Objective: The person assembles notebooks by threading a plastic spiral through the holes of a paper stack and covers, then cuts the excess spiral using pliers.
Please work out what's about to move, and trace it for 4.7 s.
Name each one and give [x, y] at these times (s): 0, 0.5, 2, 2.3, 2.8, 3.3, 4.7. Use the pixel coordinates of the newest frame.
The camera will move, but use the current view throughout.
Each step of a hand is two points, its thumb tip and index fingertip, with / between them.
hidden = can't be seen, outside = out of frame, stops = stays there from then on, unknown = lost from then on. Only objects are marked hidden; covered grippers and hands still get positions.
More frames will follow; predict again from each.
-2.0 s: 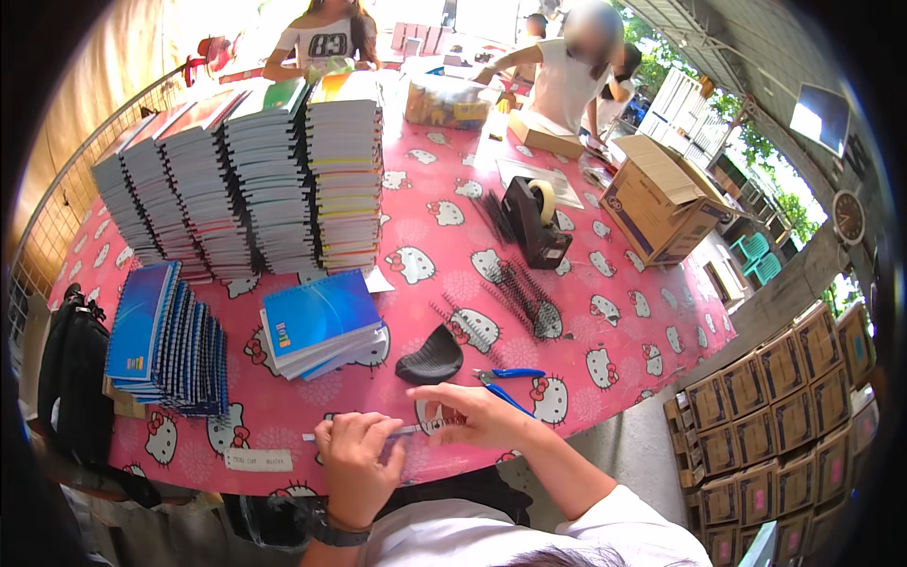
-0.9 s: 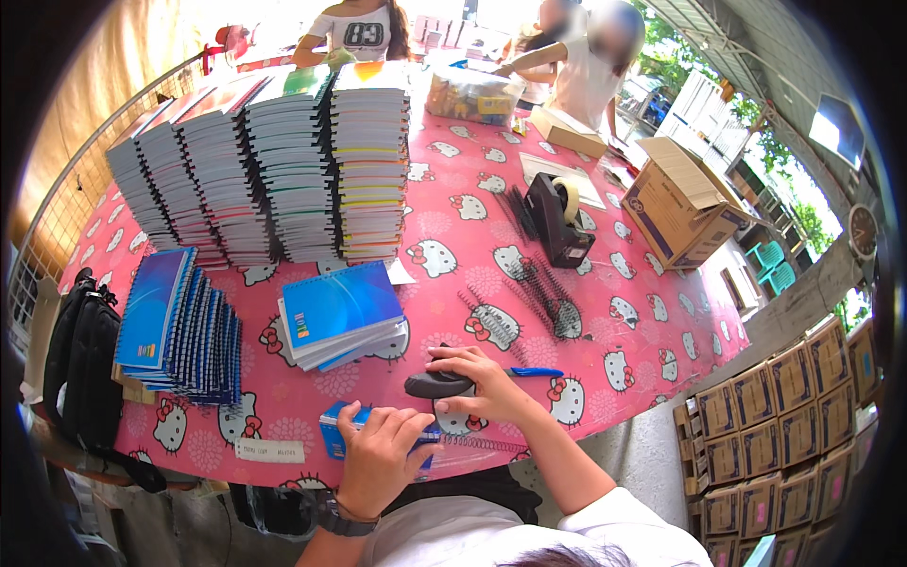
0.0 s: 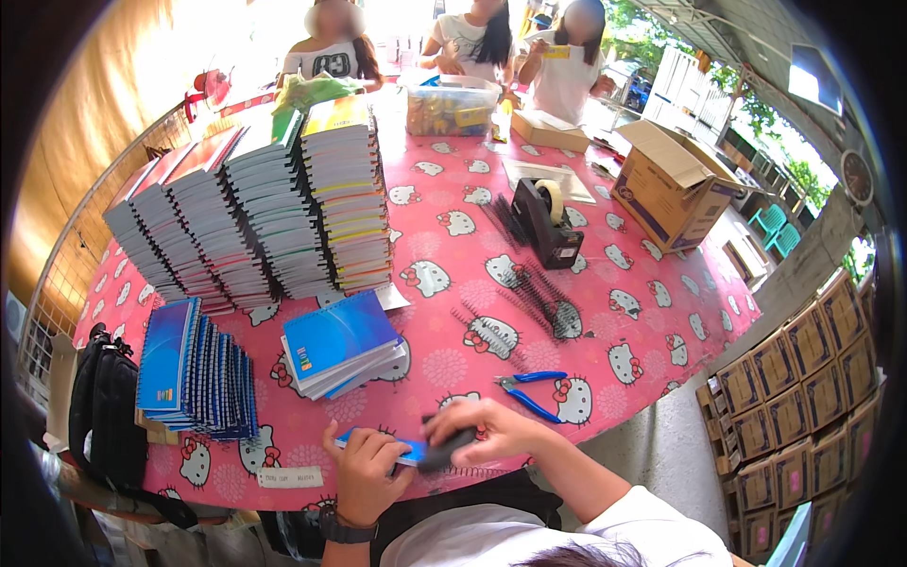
blue notebook: [390, 448] [392, 454] [384, 439] [394, 439] [411, 453] [423, 450] [404, 457]
black rubber pad: [445, 447] [439, 437] [424, 442] [420, 436] [416, 428] [448, 395] [450, 381]
black spiral coil: [475, 469] [459, 466] [466, 451] [444, 458] [442, 463] [442, 439] [411, 445]
left hand: [414, 464]/[404, 452] [416, 467]/[408, 446] [370, 438]/[349, 410] [375, 433]/[360, 407] [375, 432]/[367, 408] [381, 445]/[376, 430] [386, 452]/[378, 441]
right hand: [460, 463]/[437, 441] [445, 449]/[428, 429] [435, 453]/[404, 434] [435, 448]/[406, 427] [423, 436]/[405, 415] [449, 421]/[440, 388] [398, 453]/[393, 428]

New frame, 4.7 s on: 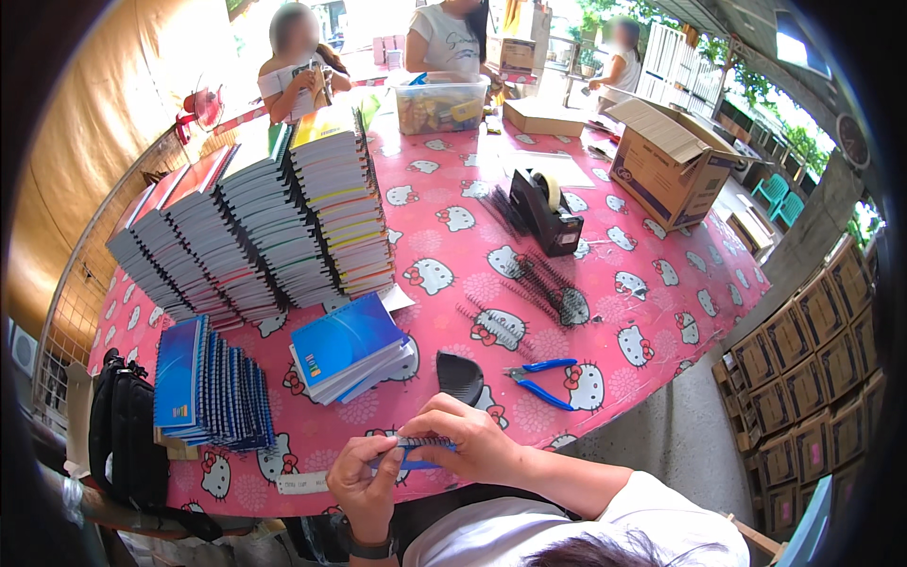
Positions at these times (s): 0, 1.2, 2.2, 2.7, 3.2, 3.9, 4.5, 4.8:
blue notebook: [417, 455] [433, 463] [185, 367] [176, 367] stops
blue notebook: [344, 339] [344, 339] [344, 339] [344, 339] [354, 333] [349, 330] [387, 421] [396, 450]
black rubber pad: [459, 377] [459, 377] [471, 347] [466, 356] [467, 356] [472, 355] [465, 362] [465, 362]
black spiral coil: [422, 442] [411, 453] [244, 396] [193, 369] stops
left hand: [398, 451]/[390, 441] [417, 452]/[412, 446] [197, 305]/[193, 289] [367, 363]/[354, 333] [369, 362]/[357, 332] [358, 342]/[352, 326] [371, 450]/[349, 419] [394, 455]/[363, 432]
right hand: [410, 451]/[403, 426] [419, 464]/[422, 437] [460, 397]/[446, 377] [452, 396]/[444, 388] [451, 397]/[444, 390] [447, 397]/[433, 381] [431, 419]/[419, 386] [423, 428]/[420, 418]

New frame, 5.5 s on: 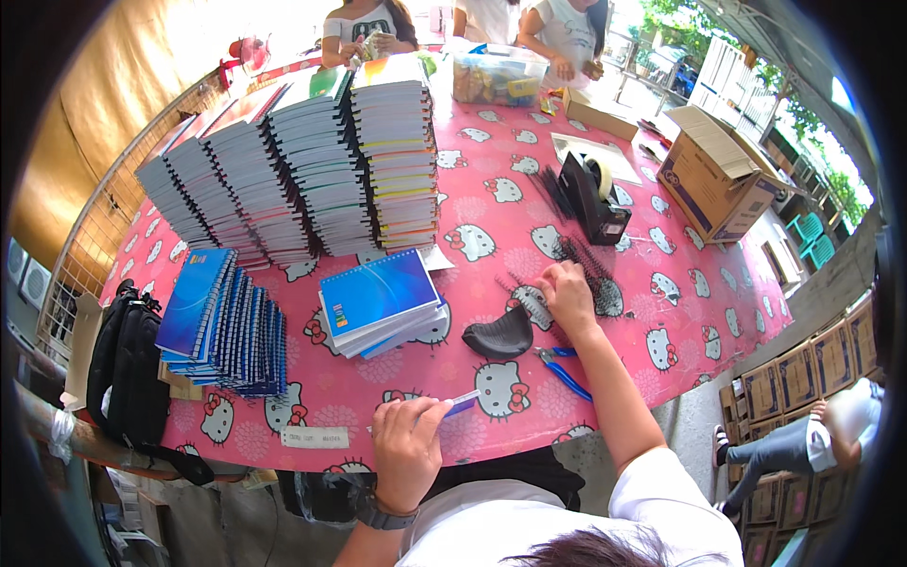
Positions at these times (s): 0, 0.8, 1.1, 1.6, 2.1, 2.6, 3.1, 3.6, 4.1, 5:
blue notebook: [437, 411] [425, 414] [430, 414] [428, 418] [414, 432] [416, 425] [427, 431] [422, 433] [432, 436] [424, 436]
black rubber pad: [500, 335] [500, 335] [500, 335] [500, 335] [500, 335] [496, 335] [493, 405] [511, 400] [496, 402] [473, 404]
black spiral coil: hidden [559, 286] [528, 387] [514, 402] [523, 419] [524, 424] [519, 436] [519, 434] [518, 434] [503, 434]
left hand: [434, 419]/[448, 402] [451, 414]/[452, 398] [457, 415]/[459, 399] [452, 419]/[459, 403] [481, 435]/[474, 419] [483, 430]/[475, 418] [456, 437]/[445, 424] [461, 439]/[467, 426] [464, 438]/[463, 424] [444, 438]/[435, 427]
right hand: [537, 284]/[549, 273] [564, 285]/[548, 261] [510, 402]/[497, 388] [505, 409]/[482, 395] [495, 379]/[496, 331] [487, 361]/[506, 321] [520, 421]/[483, 402] [551, 413]/[497, 397] [522, 422]/[486, 397] [486, 423]/[464, 398]

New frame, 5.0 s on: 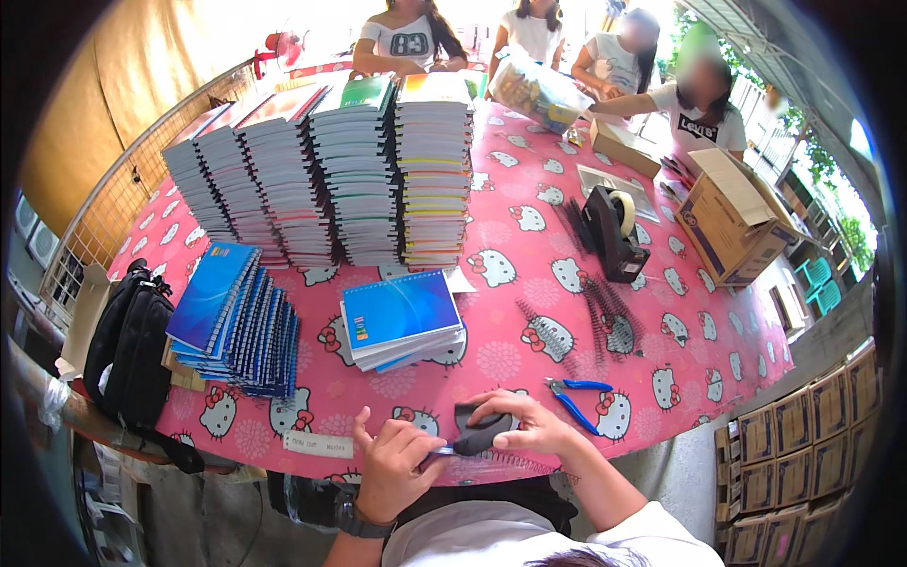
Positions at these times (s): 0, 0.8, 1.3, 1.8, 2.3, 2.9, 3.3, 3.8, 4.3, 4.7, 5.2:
blue notebook: [428, 455] [447, 453] [448, 459] [444, 460] [430, 433] [421, 445] [432, 446] [441, 450] [461, 440] [462, 434] [461, 446]
black rubber pad: [482, 430] [503, 408] [494, 413] [491, 464] [501, 413] [467, 442] [457, 407] [457, 417] [497, 405] [478, 393] [478, 393]
black spiral coil: [507, 461] [524, 449] [528, 460] [512, 449] [495, 438] [503, 460] [465, 451] [462, 452] [466, 429] [481, 425] [455, 431]
left hand: [448, 459]/[441, 448] [470, 456]/[464, 448] [474, 465]/[466, 453] [448, 468]/[445, 457] [435, 440]/[435, 420] [437, 451]/[425, 395] [418, 449]/[397, 412] [405, 434]/[403, 408] [443, 431]/[446, 413] [454, 429]/[447, 413] [460, 428]/[451, 411]
right hand: [493, 449]/[472, 422] [526, 429]/[493, 402] [516, 436]/[484, 405] [519, 481]/[480, 453] [526, 432]/[495, 404] [495, 458]/[461, 434] [466, 430]/[456, 400] [459, 438]/[443, 415] [474, 435]/[473, 391] [461, 436]/[464, 407] [466, 427]/[470, 415]

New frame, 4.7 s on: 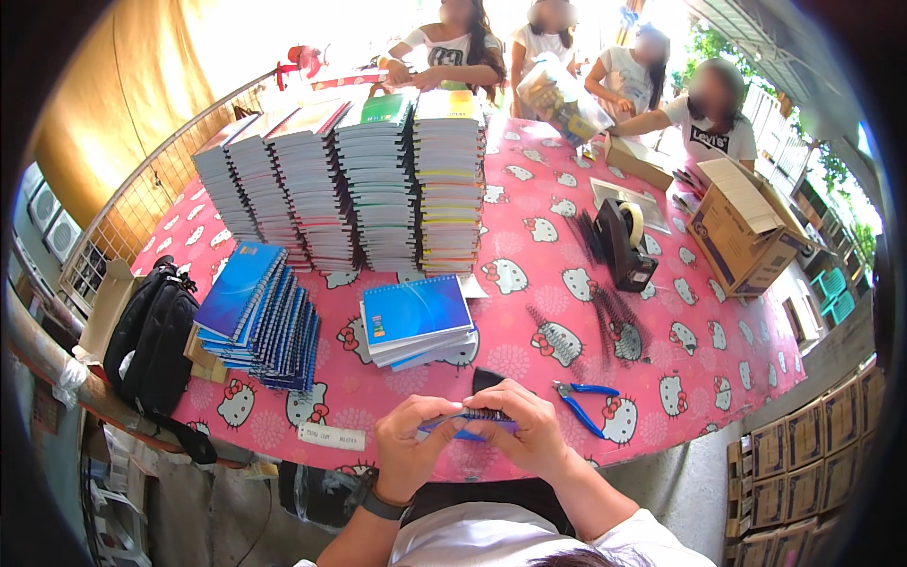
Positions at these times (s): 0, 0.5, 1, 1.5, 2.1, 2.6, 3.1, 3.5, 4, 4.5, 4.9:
blue notebook: [468, 424] [468, 435] [187, 252] [242, 279] [237, 285] stops
blue notebook: [415, 310] [415, 310] [415, 310] [415, 310] [415, 310] [431, 305] [451, 393] [443, 425] [456, 415] [456, 413] [461, 422]
black rubber pad: [488, 380] [488, 380] [488, 380] [496, 380] [498, 375] [498, 377] [502, 376] stops
black spiral coil: [485, 414] [464, 418] [163, 221] [218, 270] [209, 281] stops
black spiral coil: hidden hidden hidden hidden hidden hidden hidden [552, 338] [556, 335] [533, 391] [524, 406]
left hand: [461, 422]/[455, 406] [467, 421]/[459, 405] [138, 291]/[142, 282] [266, 321]/[240, 296] [437, 340]/[438, 313] [438, 333]/[434, 308] [439, 440]/[457, 420] [440, 441]/[402, 390] [447, 428]/[470, 410] [443, 426]/[470, 407] [440, 429]/[470, 414]
right hand: [467, 427]/[470, 399] [472, 419]/[476, 408] [526, 379]/[526, 353] [492, 405]/[489, 377] [505, 395]/[502, 378] [505, 399]/[502, 381] [506, 374]/[482, 362] [470, 410]/[474, 397] [557, 317]/[562, 312] [527, 396]/[512, 381] [523, 419]/[513, 406]

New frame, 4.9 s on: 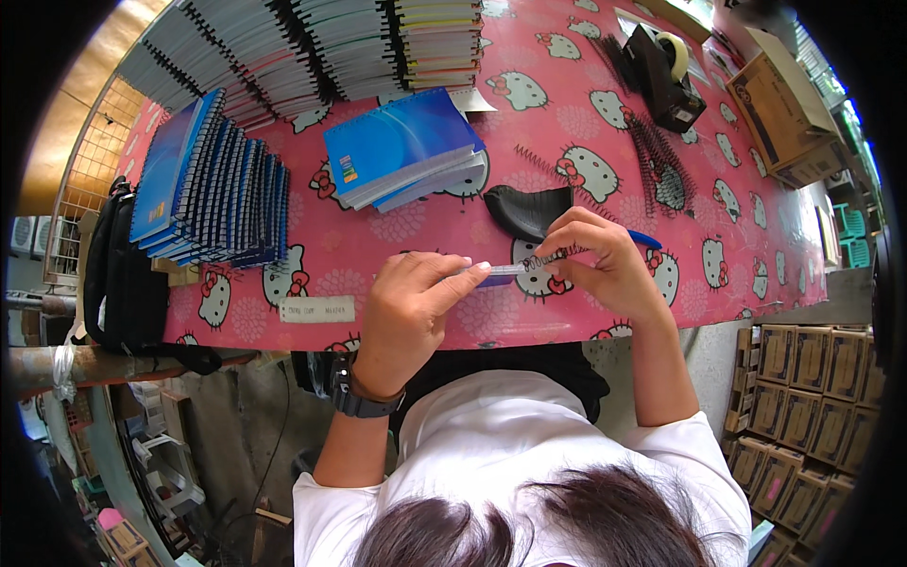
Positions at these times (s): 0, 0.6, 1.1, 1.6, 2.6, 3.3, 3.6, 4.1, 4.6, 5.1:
blue notebook: [471, 276] [463, 279] [449, 293] [455, 286] [435, 296] [455, 298] [462, 302] [497, 285] [472, 287] [461, 296]
black rubber pad: [527, 210] [527, 210] [531, 213] [527, 223] [492, 271] [498, 296] [474, 256] [541, 229] [513, 215] [513, 215]
black spiral coil: [556, 255] [553, 273] [556, 315] [555, 303] [484, 317] [519, 325] [479, 311] [495, 278] [493, 271] [468, 292]
left hand: [444, 286]/[482, 265] [468, 291]/[491, 256] [531, 308]/[518, 285] [508, 302]/[496, 283] [454, 304]/[396, 236] [456, 312]/[422, 284] [457, 315]/[423, 286] [474, 287]/[450, 263] [461, 285]/[451, 261] [457, 302]/[443, 282]
right hand: [550, 271]/[539, 253] [551, 283]/[527, 247] [547, 223]/[585, 176] [532, 251]/[527, 212] [524, 303]/[496, 270] [520, 302]/[485, 277] [502, 303]/[474, 269] [511, 273]/[509, 221] [468, 289]/[467, 251] [451, 303]/[463, 270]

